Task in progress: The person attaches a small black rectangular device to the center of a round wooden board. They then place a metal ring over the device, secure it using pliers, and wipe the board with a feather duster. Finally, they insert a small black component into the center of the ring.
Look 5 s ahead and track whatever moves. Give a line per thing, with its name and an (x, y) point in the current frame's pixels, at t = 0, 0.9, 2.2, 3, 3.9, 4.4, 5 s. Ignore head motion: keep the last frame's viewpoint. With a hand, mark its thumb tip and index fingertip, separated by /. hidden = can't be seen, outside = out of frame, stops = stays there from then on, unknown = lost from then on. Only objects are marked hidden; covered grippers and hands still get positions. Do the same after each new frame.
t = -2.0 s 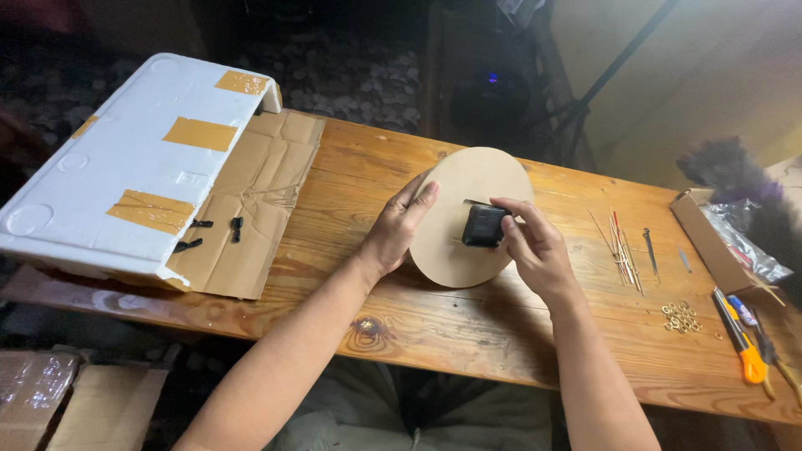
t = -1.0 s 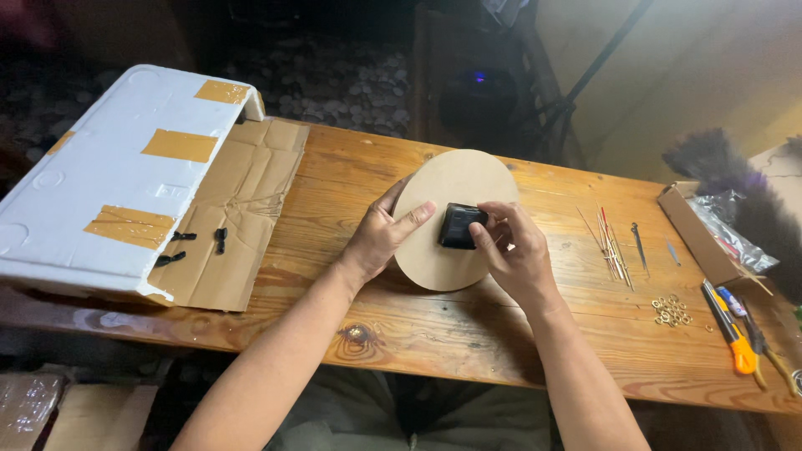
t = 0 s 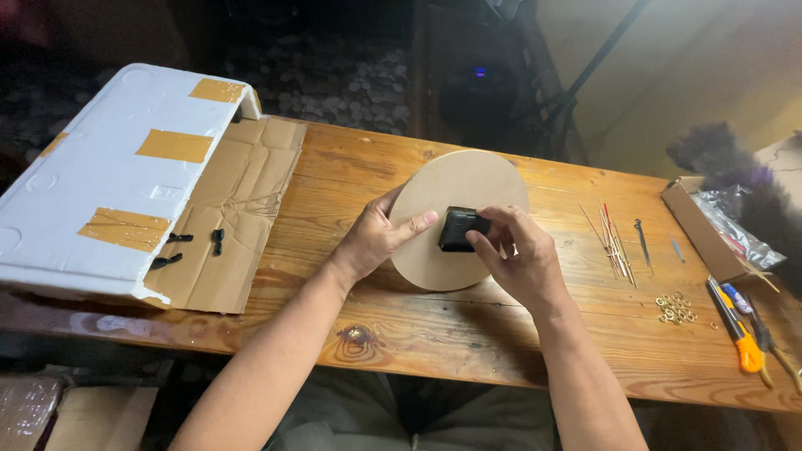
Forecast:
round wooden board: (459, 220) (458, 220) (459, 218) (451, 213) (441, 202) (449, 209) (455, 209)
black square clock mechanism: (464, 229) (463, 229) (459, 231) (451, 224) (478, 217) (466, 219) (464, 221)
left hand: (440, 213)/(437, 200) (439, 217)/(438, 198) (444, 227)/(404, 204) (422, 202)/(405, 204) (411, 188)/(406, 186) (432, 213)/(421, 196) (449, 233)/(423, 195)
right hand: (473, 235)/(482, 215) (494, 223)/(511, 186) (464, 239)/(539, 171) (453, 241)/(455, 202) (477, 226)/(494, 193) (472, 214)/(477, 203) (466, 212)/(472, 220)

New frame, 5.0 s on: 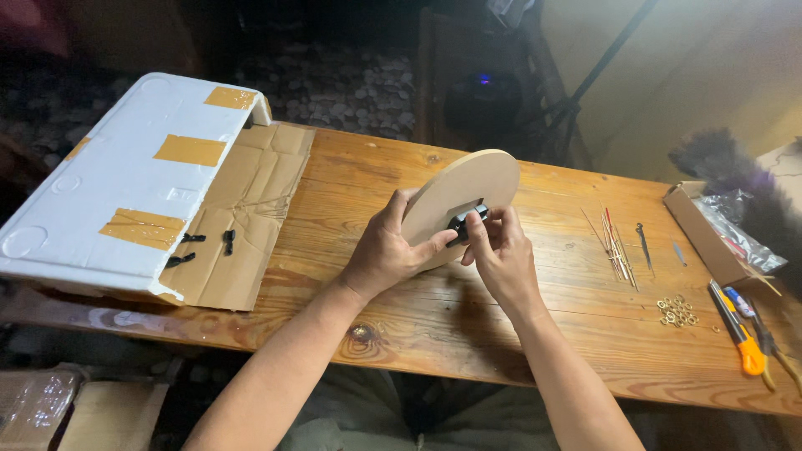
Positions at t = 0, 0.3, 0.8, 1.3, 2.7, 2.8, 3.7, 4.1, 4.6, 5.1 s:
round wooden board: (459, 210) (456, 208) (457, 209) (461, 210) (460, 204) (462, 203) (462, 203) (470, 201) stops
left hand: (453, 234)/(428, 197) (447, 226)/(425, 194) (443, 224)/(424, 196) (445, 225)/(426, 197) (442, 224)/(403, 175) (448, 229)/(403, 169) (446, 226)/(400, 169) (450, 229)/(405, 173) (451, 228)/(403, 181) (451, 228)/(397, 169)
right hand: (470, 214)/(475, 222) (469, 220)/(474, 224) (466, 220)/(482, 228) (481, 216)/(488, 219) (476, 223)/(526, 193) (477, 222)/(526, 193) (471, 226)/(527, 194) (475, 230)/(534, 196) (474, 232)/(546, 198) (473, 232)/(544, 198)

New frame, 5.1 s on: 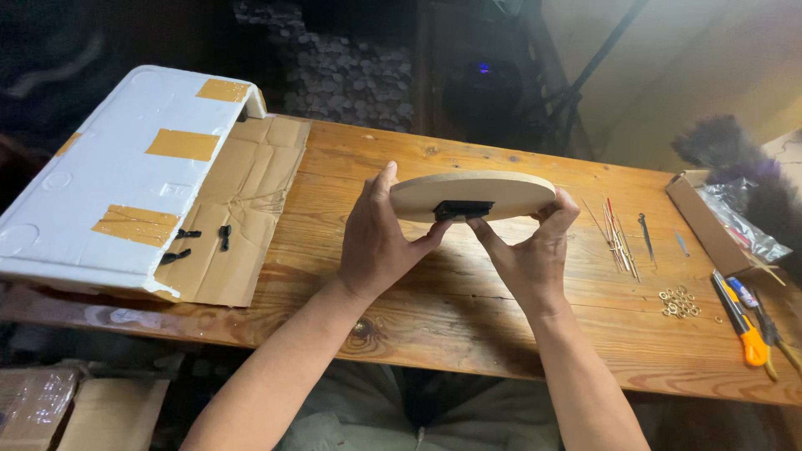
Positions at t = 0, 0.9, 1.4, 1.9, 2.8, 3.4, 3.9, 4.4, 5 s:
round wooden board: (472, 197) (477, 236) (475, 235) (476, 239) (472, 246) (477, 262) (471, 279) stops
black square clock mechanism: (464, 210) (471, 218) (471, 218) (472, 227) (471, 237) (476, 253) (471, 271) stops
left hand: (448, 221)/(391, 162) (433, 242)/(398, 223) (430, 231)/(394, 222) (450, 247)/(409, 221) (450, 247)/(422, 219) (434, 259)/(434, 235) (447, 345)/(457, 286) (465, 324)/(456, 291) (464, 287)/(456, 278)
right hand: (470, 225)/(543, 190) (505, 223)/(557, 233) (515, 230)/(550, 239) (507, 242)/(542, 247) (494, 272)/(493, 249) (502, 280)/(496, 264) (501, 287)/(492, 281) (510, 348)/(495, 296) (479, 288)/(478, 270)

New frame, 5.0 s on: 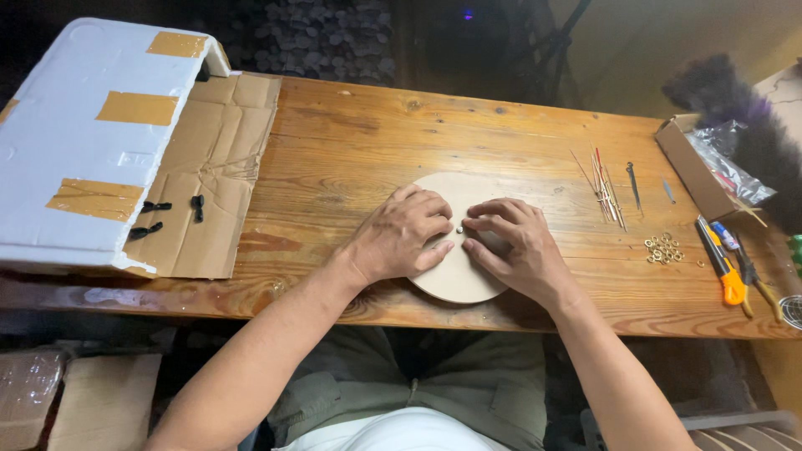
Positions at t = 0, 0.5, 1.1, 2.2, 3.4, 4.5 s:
left hand: (450, 245)/(443, 237) (458, 253)/(444, 239) (455, 259)/(451, 244) (468, 262)/(452, 250) stops
right hand: (466, 245)/(464, 227) (466, 245)/(465, 223) (468, 245)/(469, 216) (612, 213)/(610, 204) (668, 244)/(666, 234) (679, 242)/(681, 233)

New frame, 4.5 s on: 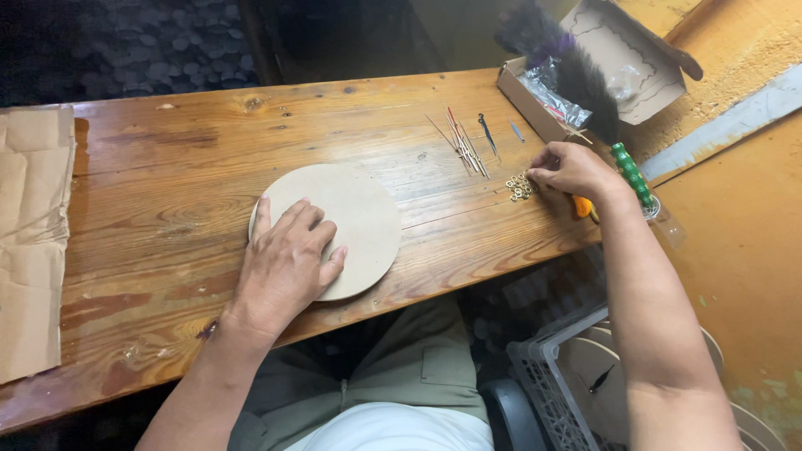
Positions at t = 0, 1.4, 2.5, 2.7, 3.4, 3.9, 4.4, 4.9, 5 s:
left hand: (344, 251)/(328, 245) (343, 251)/(328, 245) (335, 261)/(335, 239) (338, 260)/(336, 238) (340, 259)/(327, 237) (339, 259)/(325, 228) (337, 259)/(327, 230) (333, 258)/(322, 237) (331, 255)/(322, 238)
right hand: (533, 177)/(535, 168) (520, 170)/(523, 161) (341, 223)/(337, 211) (336, 222)/(332, 213) (343, 228)/(336, 214) (343, 231)/(337, 218) (341, 230)/(338, 217) (350, 237)/(339, 227) (398, 212)/(389, 205)

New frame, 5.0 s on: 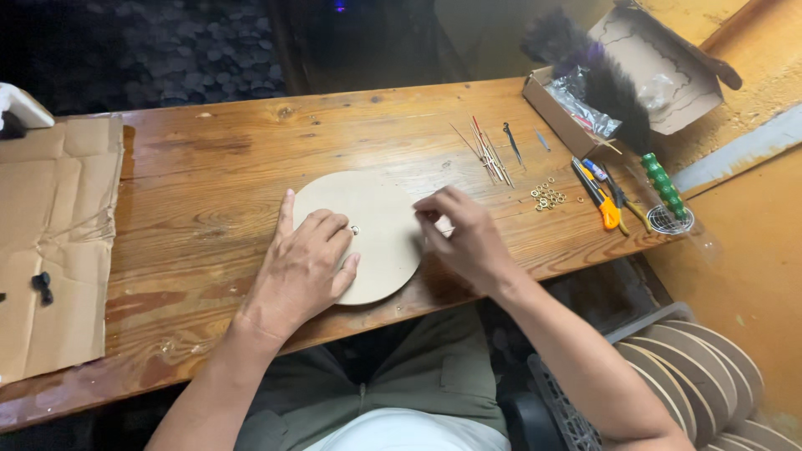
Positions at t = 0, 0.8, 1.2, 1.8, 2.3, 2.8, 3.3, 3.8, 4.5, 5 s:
small brass nut: hidden hidden hidden (387, 218) (355, 227) (353, 230) (351, 228) (353, 228) hidden hidden
left hand: (356, 260)/(348, 243) (363, 319)/(345, 260) (354, 313)/(357, 273) (350, 309)/(359, 279) stops
right hand: (423, 218)/(415, 211) (556, 180)/(560, 182) (555, 182)/(567, 184) (392, 225)/(387, 216) (364, 234)/(359, 223) (368, 228)/(358, 217) (364, 232)/(352, 223) (361, 234)/(353, 226) (360, 231)/(353, 229) (360, 233)/(357, 231)

